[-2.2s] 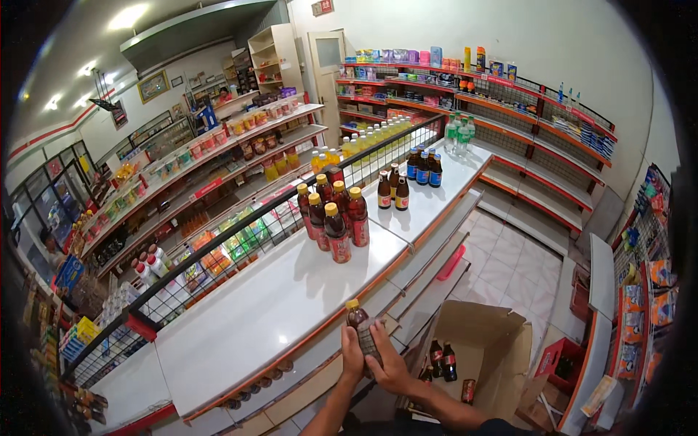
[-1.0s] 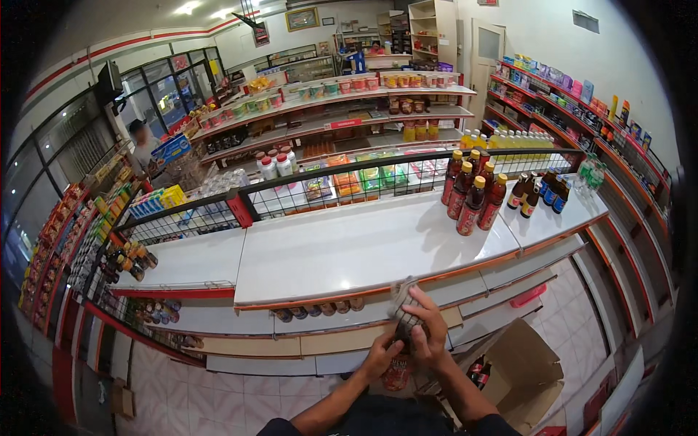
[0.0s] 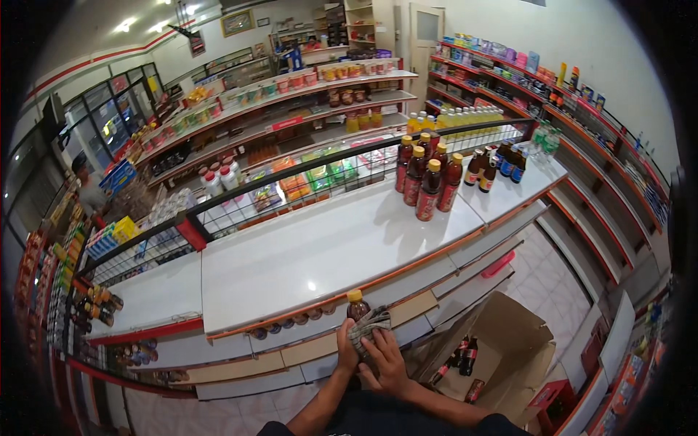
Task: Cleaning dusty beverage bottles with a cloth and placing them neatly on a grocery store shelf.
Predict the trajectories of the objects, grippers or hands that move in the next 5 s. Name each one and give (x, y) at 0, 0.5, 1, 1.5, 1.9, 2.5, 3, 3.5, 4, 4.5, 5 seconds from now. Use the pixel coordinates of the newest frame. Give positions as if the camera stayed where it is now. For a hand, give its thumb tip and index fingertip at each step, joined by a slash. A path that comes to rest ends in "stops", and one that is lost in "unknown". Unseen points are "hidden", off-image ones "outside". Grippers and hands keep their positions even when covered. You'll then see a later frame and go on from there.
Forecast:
yellow-capped tea bottle with red label: (362, 325) (371, 315) (400, 331) (414, 342) (396, 328) (400, 321) (390, 338) (341, 338) (314, 341) (285, 344) (275, 345)
grey checked cloth: (371, 330) (388, 320) (413, 325) (432, 316) (411, 326) (415, 323) (403, 317) (342, 326) (320, 348) (299, 355) (271, 332)
left hand: (349, 323)/(362, 318) (351, 307)/(369, 299) (392, 317)/(403, 313) (406, 329)/(409, 317) (387, 313)/(389, 309) (388, 307)/(399, 305) (386, 328)/(395, 319) (328, 340)/(333, 328) (294, 347)/(306, 336) (269, 349)/(273, 334) (276, 350)/(270, 338)
right hand: (364, 363)/(365, 339) (383, 346)/(394, 315) (410, 348)/(415, 323) (430, 329)/(438, 307) (409, 350)/(410, 333) (408, 352)/(416, 326) (397, 340)/(410, 307) (354, 350)/(344, 329) (333, 370)/(317, 353) (316, 374)/(304, 348) (285, 355)/(269, 324)

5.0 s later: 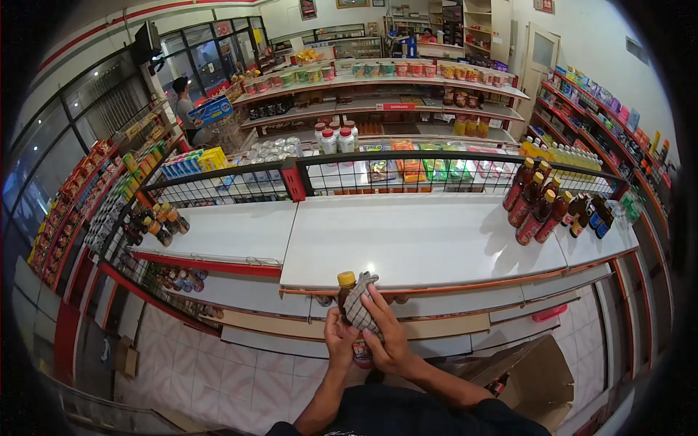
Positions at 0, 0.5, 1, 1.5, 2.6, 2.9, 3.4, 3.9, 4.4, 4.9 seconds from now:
yellow-capped tea bottle with red label: (353, 317) (360, 303) (339, 282) (358, 292) (438, 338) (456, 337) (475, 348) (497, 362) (502, 344) (485, 312)
grey checked cloth: (362, 304) (367, 291) (350, 297) (368, 270) (470, 321) (485, 320) (497, 344) (516, 365) (499, 369) (505, 313)
left hand: (354, 323)/(348, 308) (340, 306)/(349, 291) (315, 282)/(332, 275) (349, 297)/(352, 278) (432, 352)/(439, 328) (452, 349)/(456, 329) (470, 337)/(481, 338) (498, 357)/(501, 341) (499, 341)/(502, 329) (474, 303)/(482, 291)
right hand: (366, 331)/(365, 296) (373, 321)/(369, 292) (355, 324)/(352, 294) (369, 296)/(373, 262) (468, 307)/(469, 316) (485, 329)/(489, 317) (485, 363)/(502, 342) (503, 378)/(521, 360) (492, 386)/(509, 364) (499, 325)/(515, 301)

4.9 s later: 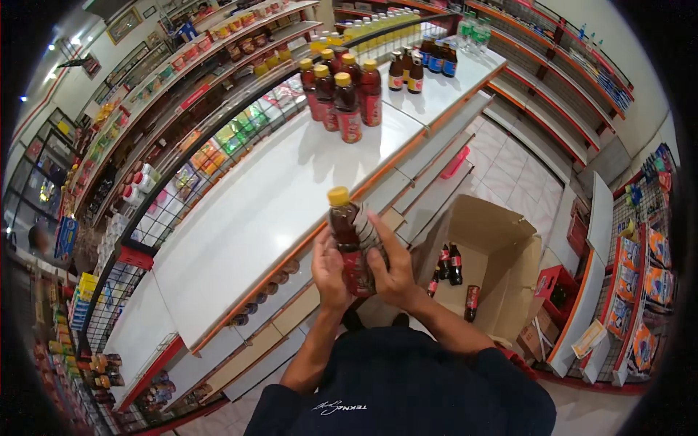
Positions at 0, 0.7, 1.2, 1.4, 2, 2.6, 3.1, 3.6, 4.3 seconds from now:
yellow-capped tea bottle with red label: (351, 244) (241, 220) (257, 202) (252, 188) (241, 190) (211, 222) (216, 224) (239, 198) (273, 161)
grey checked cloth: (369, 234) (289, 221) (283, 186) (280, 203) (277, 204) (277, 229) (290, 238) (322, 228) (327, 213)
left hand: (328, 248)/(335, 224) (255, 226)/(266, 207) (271, 212)/(285, 204) (255, 204)/(270, 189) (254, 206)/(269, 204) (220, 231)/(227, 218) (232, 229)/(219, 227) (286, 202)/(251, 195) (295, 195)/(285, 177)
right hand: (372, 250)/(370, 216) (296, 241)/(288, 207) (297, 209)/(281, 174) (298, 223)/(282, 194) (293, 224)/(275, 197) (288, 234)/(272, 207) (291, 220)/(283, 210) (308, 206)/(299, 195) (307, 196)/(305, 173)

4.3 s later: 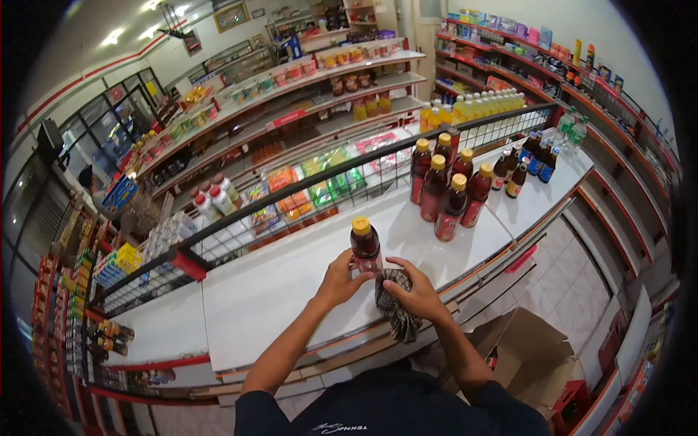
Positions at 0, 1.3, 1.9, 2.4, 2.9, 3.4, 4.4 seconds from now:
yellow-capped tea bottle with red label: (366, 249) (392, 189) stops
grey checked cloth: (398, 305) (402, 282) (446, 403) (451, 409) (451, 423) (463, 410) (492, 420)
left hand: (371, 274)/(367, 253) (391, 237)/(378, 223) (430, 381)/(434, 370) (428, 389)/(445, 375) (419, 393)/(433, 383) (421, 390)/(435, 384) (475, 402)/(493, 386)
right hand: (385, 284)/(389, 259) (395, 264)/(403, 250) (452, 381)/(448, 378) (462, 390)/(467, 387) (453, 399)/(460, 400) (474, 397)/(472, 400) (477, 411)/(476, 398)

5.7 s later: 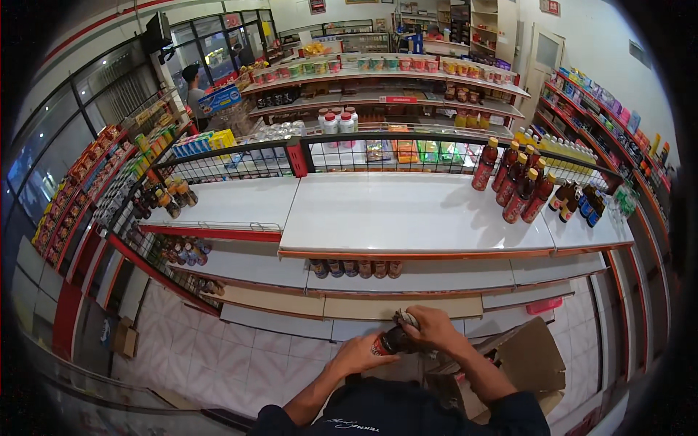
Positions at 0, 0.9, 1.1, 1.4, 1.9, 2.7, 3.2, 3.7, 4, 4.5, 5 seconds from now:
grey checked cloth: (407, 322) (399, 329) (407, 326) (415, 302) (379, 322) (402, 312) (392, 313) (364, 312) (361, 318) (354, 328) (336, 319)
yellow-capped tea bottle with red label: (393, 341) (392, 363) (390, 352) (393, 343) (372, 315) (399, 330) (390, 314) (353, 305) (332, 303) (307, 315) (294, 304)
left hand: (396, 358)/(385, 337) (377, 350)/(397, 358) (389, 354)/(389, 347) (390, 342)/(391, 330) (357, 316)/(374, 307) (378, 318)/(388, 307) (371, 317)/(381, 304) (350, 311)/(362, 307) (338, 306)/(344, 300) (328, 313)/(333, 307) (322, 309)/(324, 298)
right hand: (402, 322)/(412, 318) (412, 334)/(407, 317) (401, 329)/(406, 319) (416, 304)/(418, 290) (371, 354)/(364, 333) (397, 320)/(408, 296) (384, 331)/(390, 303) (363, 338)/(362, 309) (361, 334)/(371, 303) (352, 341)/(366, 324) (335, 340)/(348, 311)

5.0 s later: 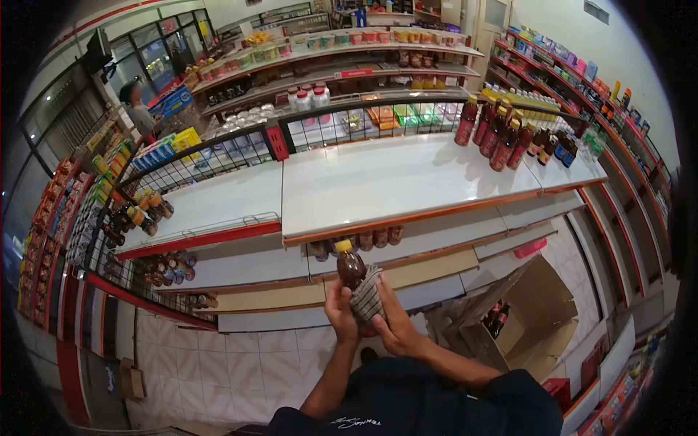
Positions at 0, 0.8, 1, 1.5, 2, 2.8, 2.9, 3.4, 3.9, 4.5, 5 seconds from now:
grey checked cloth: (368, 294) (384, 289) (404, 261) (425, 254) (444, 258) (435, 255) (427, 271) (428, 261) (446, 243) (430, 245) (422, 260)
yellow-capped tea bottle with red label: (356, 283) (376, 284) (390, 282) (419, 282) (430, 277) (420, 266) (407, 263) (411, 262) (425, 267) (415, 270) (408, 267)
left hand: (348, 289)/(343, 277) (369, 292)/(367, 277) (376, 285)/(374, 267) (416, 280)/(411, 267) (420, 272)/(421, 268) (419, 270)/(406, 254) (403, 264)/(394, 251) (415, 266)/(405, 253) (421, 271)/(419, 258) (418, 279)/(403, 260) (399, 277)/(401, 268)
right hand: (373, 316)/(377, 283) (382, 313)/(381, 287) (399, 283)/(400, 253) (431, 268)/(430, 241) (444, 279)/(446, 252) (437, 266)/(438, 239) (428, 280)/(428, 252) (432, 268)/(434, 240) (443, 246)/(444, 225) (435, 254)/(433, 227) (418, 280)/(415, 259)

